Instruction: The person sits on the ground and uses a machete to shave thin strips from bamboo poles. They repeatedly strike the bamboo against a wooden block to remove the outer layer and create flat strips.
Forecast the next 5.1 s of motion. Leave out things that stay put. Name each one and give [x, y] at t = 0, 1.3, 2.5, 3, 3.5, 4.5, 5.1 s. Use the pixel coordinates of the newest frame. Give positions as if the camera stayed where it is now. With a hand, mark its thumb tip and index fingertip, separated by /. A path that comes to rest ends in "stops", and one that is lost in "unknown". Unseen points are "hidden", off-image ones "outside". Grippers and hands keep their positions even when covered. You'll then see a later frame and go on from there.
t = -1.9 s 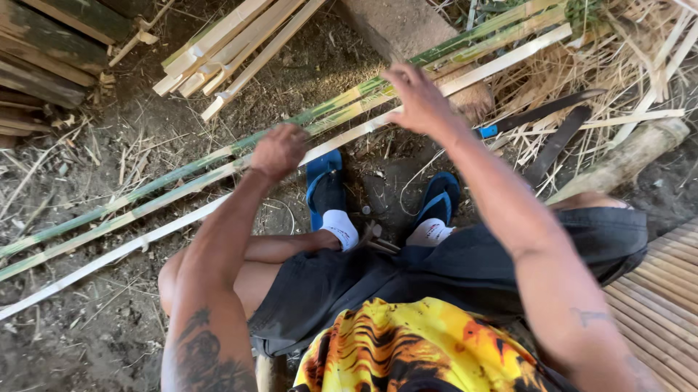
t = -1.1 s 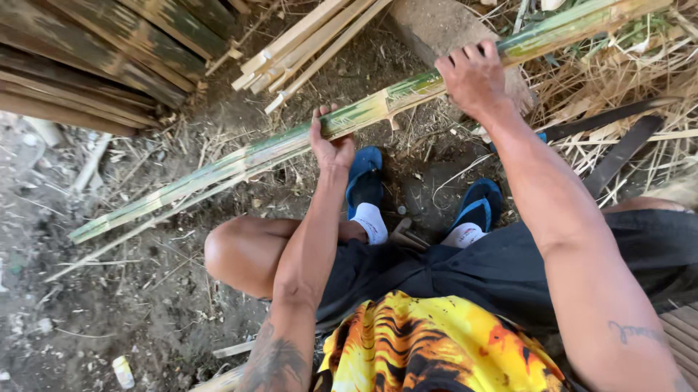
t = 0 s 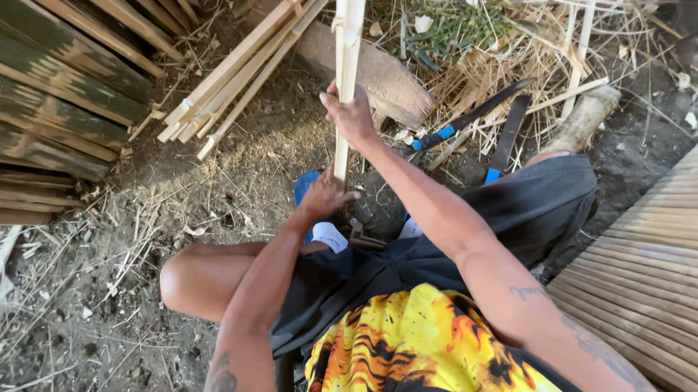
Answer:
bundle of long bamboo strips: [348, 60] [285, 60] [278, 75] hidden hidden hidden hidden
machete with blue handle: [471, 115] [471, 115] [446, 122] [457, 80] [395, 92] [402, 104] [423, 82]
long flat bamboo strip: hidden hidden hidden [317, 59] [297, 80] [267, 41] [338, 75]
left hand: [352, 191]/[330, 158] [236, 119]/[215, 78] [317, 113]/[309, 99] [302, 92]/[295, 75] [322, 248]/[312, 240] [259, 100]/[229, 67] [313, 124]/[300, 124]
right hand: [322, 97]/[328, 96] [410, 106]/[405, 110] [426, 130]/[441, 143] [429, 113]/[437, 110] [382, 118]/[382, 122] [389, 127]/[394, 125] [399, 102]/[412, 94]

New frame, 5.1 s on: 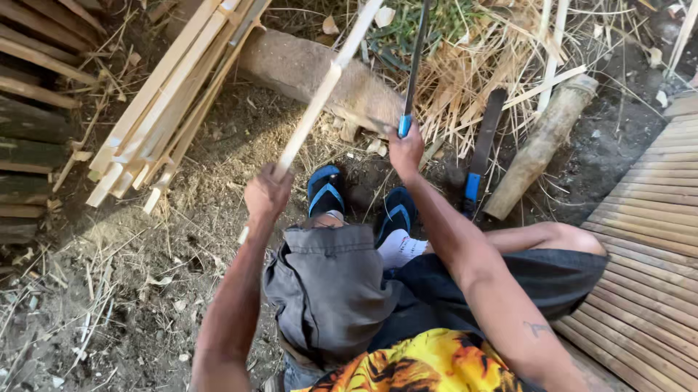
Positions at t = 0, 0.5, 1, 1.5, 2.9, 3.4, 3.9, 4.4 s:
machete with blue handle: [413, 76] [419, 85] [324, 132] [343, 111] [342, 103] [348, 99] [326, 129] [377, 78]
long flat bamboo strip: [316, 106] [342, 99] [322, 119] [322, 114] [298, 141] [297, 150] [287, 163] [268, 173]
left hand: [293, 169]/[278, 168] [303, 160]/[300, 153] [293, 163]/[303, 175] [294, 167]/[297, 180] [269, 203]/[251, 199] [281, 191]/[265, 189] [263, 200]/[253, 202] [284, 176]/[266, 172]
right hand: [391, 126]/[406, 114] [404, 132]/[419, 120] [371, 169]/[383, 159] [388, 151]/[404, 148] [377, 145]/[394, 142] [390, 133]/[407, 128] [375, 161]/[392, 152] [398, 121]/[417, 120]

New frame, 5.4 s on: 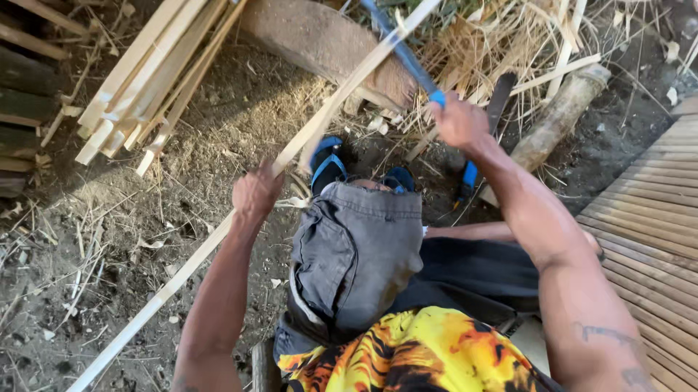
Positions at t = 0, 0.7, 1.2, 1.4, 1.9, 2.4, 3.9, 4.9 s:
machete with blue handle: [406, 57] [415, 62] [365, 111] [411, 62] [408, 63] [405, 63] [364, 101] [465, 72]
long flat bamboo strip: [281, 161] [267, 167] [287, 173] [294, 162] [278, 178] [265, 186] [290, 179] [258, 247]
left hand: [282, 171]/[269, 170] [321, 140]/[302, 137] [312, 164]/[295, 155] [300, 165]/[287, 152] [281, 184]/[270, 174] [263, 199]/[245, 194] [290, 190]/[277, 182] [282, 219]/[269, 205]
right hand: [425, 115]/[440, 111] [432, 106]/[446, 114] [399, 150]/[413, 149] [436, 117]/[453, 114] [437, 107]/[453, 108] [431, 110]/[441, 111] [401, 140]/[416, 137] [468, 119]/[464, 136]

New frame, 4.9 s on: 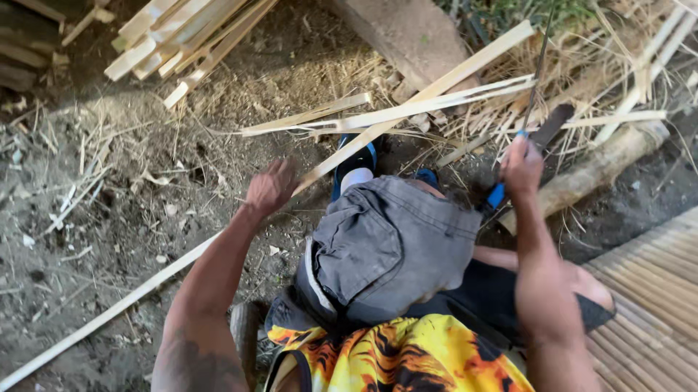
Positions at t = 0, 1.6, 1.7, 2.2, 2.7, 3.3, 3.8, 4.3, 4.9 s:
machete with blue handle: [536, 87] [506, 120] [510, 116] [513, 94] [498, 77] [505, 68] [578, 67] [469, 83] [495, 70]
long flat bamboo strip: [273, 204] [351, 163] [351, 163] [344, 138] [350, 141] [344, 140] [308, 148] [351, 139] [350, 141]
left hand: [301, 182]/[291, 164] outside [468, 52]/[474, 14] [340, 137]/[334, 125] [356, 136]/[350, 130] [347, 133]/[340, 129] [296, 157]/[293, 144] [356, 135]/[347, 147] [354, 136]/[341, 146]
right hand: [521, 137]/[510, 154] [486, 164]/[475, 176] [487, 162]/[477, 173] [491, 157]/[497, 158] [501, 133]/[505, 143] [510, 121]/[525, 128] [576, 106]/[592, 118] [483, 147]/[501, 153] [507, 122]/[518, 133]

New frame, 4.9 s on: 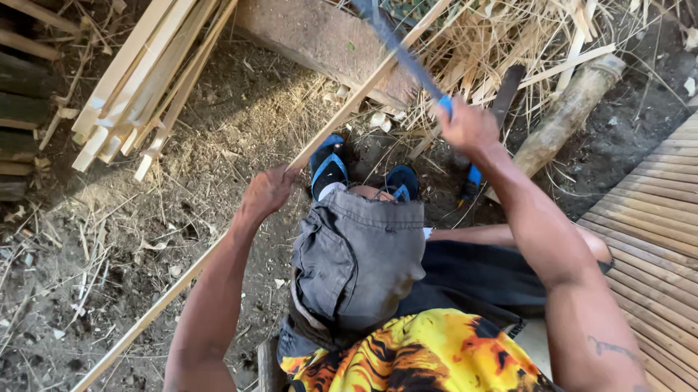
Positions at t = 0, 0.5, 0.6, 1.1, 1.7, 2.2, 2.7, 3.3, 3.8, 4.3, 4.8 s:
machete with blue handle: [409, 63] [427, 78] [522, 38] [348, 126] [370, 113] [489, 32] [329, 138] [363, 105] [440, 50] [359, 141] [508, 58]
long flat bamboo strip: [284, 176] [265, 187] [260, 193] [293, 165] [281, 180] [257, 189] [301, 157] [283, 180] [271, 179] stops
left hand: [298, 166]/[291, 178] [247, 204]/[249, 219] [245, 208]/[245, 223] [315, 151]/[308, 138] [284, 181]/[281, 176] [241, 216]/[240, 202] [314, 144]/[312, 149] [285, 182]/[292, 184] [278, 181]/[275, 176] [301, 165]/[295, 168] [298, 180]/[297, 181]
right hand: [437, 108]/[453, 114] [477, 114]/[496, 113] [521, 73]/[534, 86] [401, 155]/[417, 154] [422, 144]/[438, 139] [507, 79]/[528, 82] [384, 159]/[403, 155] [407, 143]/[425, 137] [455, 91]/[475, 95] [413, 165]/[431, 160] [499, 106]/[496, 121]

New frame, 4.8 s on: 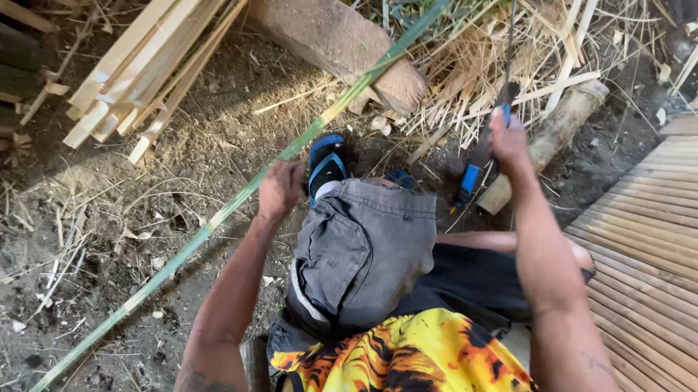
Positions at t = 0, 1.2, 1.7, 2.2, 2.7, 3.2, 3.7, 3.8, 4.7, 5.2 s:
machete with blue handle: [509, 65] [476, 117] [433, 32] [343, 78] [460, 79] [407, 85] [347, 125] [391, 85] [450, 45] [439, 57]
long flat bamboo strip: [273, 169] [291, 148] [238, 148] [219, 34] [310, 113] [325, 137] [314, 142] [305, 148] [277, 160] [281, 163]
left hand: [299, 168]/[298, 169] [334, 139]/[337, 149] [264, 127]/[257, 110] outside [310, 111]/[304, 116] [323, 143]/[324, 153] [300, 162]/[295, 176] [293, 169]/[290, 181] [273, 170]/[267, 171] [277, 166]/[268, 168]
right hand: [498, 111]/[494, 125] [450, 156]/[452, 164] [439, 91]/[459, 76] [384, 145]/[397, 132] [439, 125]/[444, 128] [427, 135]/[437, 141] [407, 147]/[424, 144] [431, 123]/[449, 121] [459, 95]/[476, 98] [445, 106]/[453, 113]

